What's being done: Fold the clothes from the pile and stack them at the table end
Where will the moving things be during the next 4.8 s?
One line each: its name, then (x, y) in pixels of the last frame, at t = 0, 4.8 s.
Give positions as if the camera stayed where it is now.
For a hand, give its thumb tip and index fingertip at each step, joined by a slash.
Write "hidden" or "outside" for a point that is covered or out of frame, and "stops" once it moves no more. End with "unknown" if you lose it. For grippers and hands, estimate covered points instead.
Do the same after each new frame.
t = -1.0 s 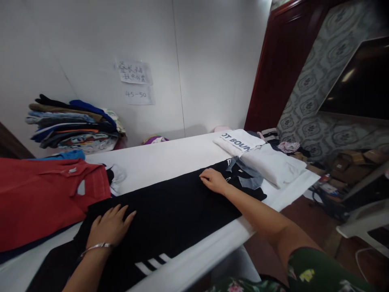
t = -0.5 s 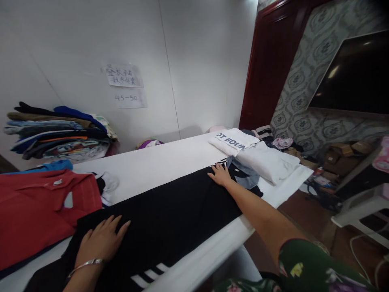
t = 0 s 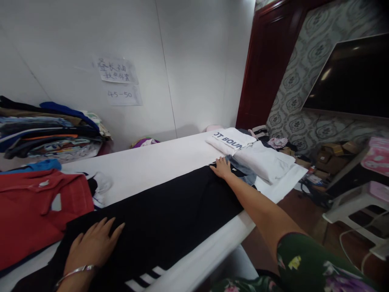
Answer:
right hand: (211, 166)/(216, 160) (230, 169)/(231, 164)

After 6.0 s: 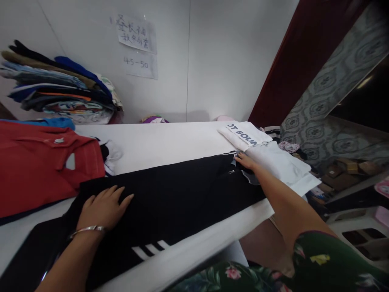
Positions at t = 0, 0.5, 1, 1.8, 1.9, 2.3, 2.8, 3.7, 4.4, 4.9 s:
left hand: (130, 195)/(123, 188) (132, 196)/(125, 189) (107, 200)/(106, 190) (101, 242)/(113, 223) (102, 238)/(113, 220) (101, 235)/(114, 221) (102, 234)/(113, 222) (88, 251)/(111, 225) (87, 252)/(109, 222) (89, 254)/(108, 228)
right hand: (234, 158)/(236, 154) (200, 194)/(196, 180) (202, 194)/(198, 181) (189, 222)/(182, 214) (190, 219)/(183, 215) (191, 214)/(186, 215) (191, 216)/(187, 218) (189, 228)/(179, 223) (183, 229)/(174, 215) (175, 211)/(169, 205)

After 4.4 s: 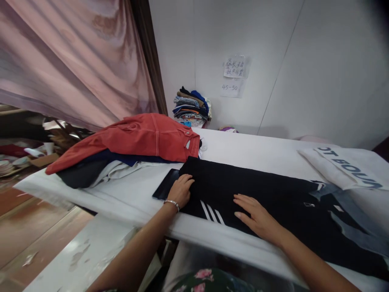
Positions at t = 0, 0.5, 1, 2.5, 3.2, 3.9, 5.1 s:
black shirt with white stripes: (261, 201) (261, 201) (261, 201) (256, 191) (257, 193) (257, 198) (252, 195)
left hand: (185, 190)/(195, 181) (186, 191)/(195, 184) (182, 175)/(184, 170) (182, 167)/(182, 167) (183, 170)/(183, 170) (193, 166)/(189, 165) (192, 159)/(188, 154)
right hand: (238, 214)/(232, 200) (233, 200)/(229, 193) (237, 196)/(232, 192) (231, 215)/(225, 202) (231, 210)/(226, 209) (226, 218)/(219, 205) (214, 199)/(212, 185)

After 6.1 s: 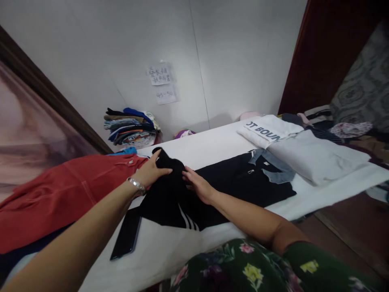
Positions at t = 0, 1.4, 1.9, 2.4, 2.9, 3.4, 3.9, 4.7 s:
black shirt with white stripes: (219, 188) (246, 179) (246, 182) (243, 184) (220, 183) (215, 189) stops
left hand: (174, 169)/(164, 150) (249, 170)/(242, 156) (249, 172)/(243, 164) (213, 171)/(204, 169) (199, 167)/(195, 163) unknown

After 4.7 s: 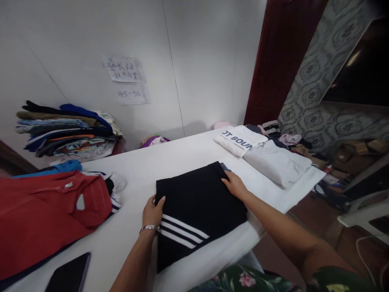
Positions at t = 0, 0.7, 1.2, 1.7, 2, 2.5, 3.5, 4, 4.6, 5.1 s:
black shirt with white stripes: (198, 207) (197, 209) (197, 208) (199, 206) (195, 203) (195, 202) (193, 200) (192, 201) (191, 206) (186, 205)
left hand: (164, 195)/(160, 193) (163, 198)/(157, 196) (164, 200)/(157, 197) (164, 200)/(157, 196) (160, 202)/(151, 198) (184, 231)/(180, 218) (189, 239)/(192, 239) (188, 239)/(191, 240) (172, 218)/(168, 216) (153, 189)/(149, 188)
right hand: (222, 179)/(222, 172) (190, 189)/(189, 171) (201, 180)/(202, 171) (233, 188)/(238, 175) (225, 180)/(226, 166) (244, 198)/(240, 189) (235, 197)/(229, 186) (226, 191)/(224, 186) (218, 187)/(217, 174) (209, 176)/(209, 165)

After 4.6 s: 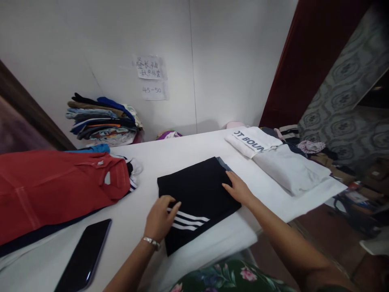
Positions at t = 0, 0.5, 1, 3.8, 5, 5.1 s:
black shirt with white stripes: (196, 197) (191, 196) (190, 195) (181, 201) stops
left hand: (178, 203)/(175, 202) (164, 176)/(160, 176) (167, 180)/(161, 178) (154, 193)/(151, 205) (206, 207)/(206, 207) (205, 205)/(204, 206)
right hand: (223, 184)/(224, 172) (215, 173)/(217, 163) (216, 174)/(218, 166) (221, 216)/(219, 220) (228, 199)/(228, 201) (228, 208)/(228, 207)

